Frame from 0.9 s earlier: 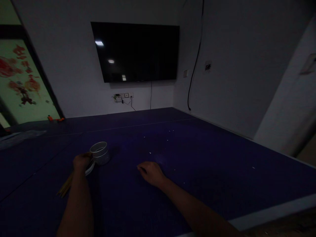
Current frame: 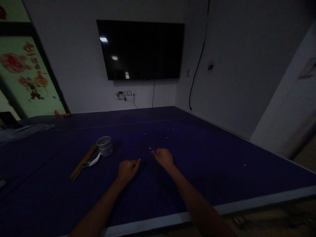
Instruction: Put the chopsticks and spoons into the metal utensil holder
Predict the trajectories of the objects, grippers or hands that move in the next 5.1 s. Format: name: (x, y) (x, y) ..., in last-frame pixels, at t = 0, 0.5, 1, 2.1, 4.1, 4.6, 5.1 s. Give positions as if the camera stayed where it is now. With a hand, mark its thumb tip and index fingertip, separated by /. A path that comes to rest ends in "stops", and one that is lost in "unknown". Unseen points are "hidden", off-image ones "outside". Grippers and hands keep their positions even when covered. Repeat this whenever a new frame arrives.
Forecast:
right hand: (152, 151)/(157, 158) (148, 156)/(153, 164) (150, 155)/(155, 163) stops

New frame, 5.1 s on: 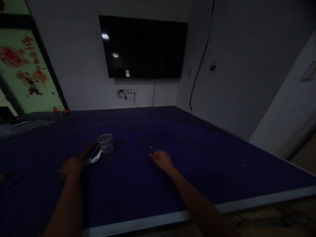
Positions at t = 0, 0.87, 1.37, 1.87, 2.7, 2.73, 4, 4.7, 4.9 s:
bundle of wooden chopsticks: (81, 159) (80, 159) (80, 160) (72, 160) (134, 157) (135, 158) (138, 159) stops
right hand: (151, 155)/(156, 161) (150, 154)/(156, 161) (150, 155)/(156, 160) (150, 154)/(155, 160) (144, 163)/(138, 151) (144, 164)/(137, 152) (143, 168)/(135, 162) (142, 170)/(133, 165) (143, 170)/(134, 166)

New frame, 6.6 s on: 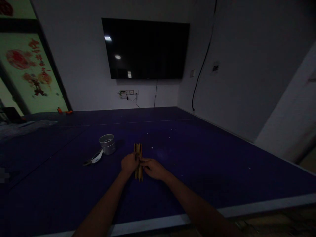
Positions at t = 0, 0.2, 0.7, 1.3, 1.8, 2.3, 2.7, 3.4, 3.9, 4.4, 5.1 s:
right hand: (145, 169)/(135, 169) (145, 169)/(134, 167) (142, 169)/(135, 164) (141, 170)/(137, 160) (140, 172)/(136, 160) (139, 172)/(136, 161) (140, 172)/(136, 159) stops

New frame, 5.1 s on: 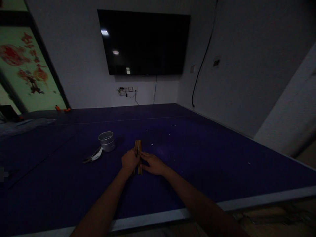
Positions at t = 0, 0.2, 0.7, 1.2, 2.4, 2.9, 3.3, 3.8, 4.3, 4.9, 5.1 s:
right hand: (140, 167)/(138, 155) (140, 168)/(138, 155) (140, 168)/(137, 154) (141, 164)/(138, 154) (144, 163)/(138, 158) (143, 163)/(137, 164) unknown

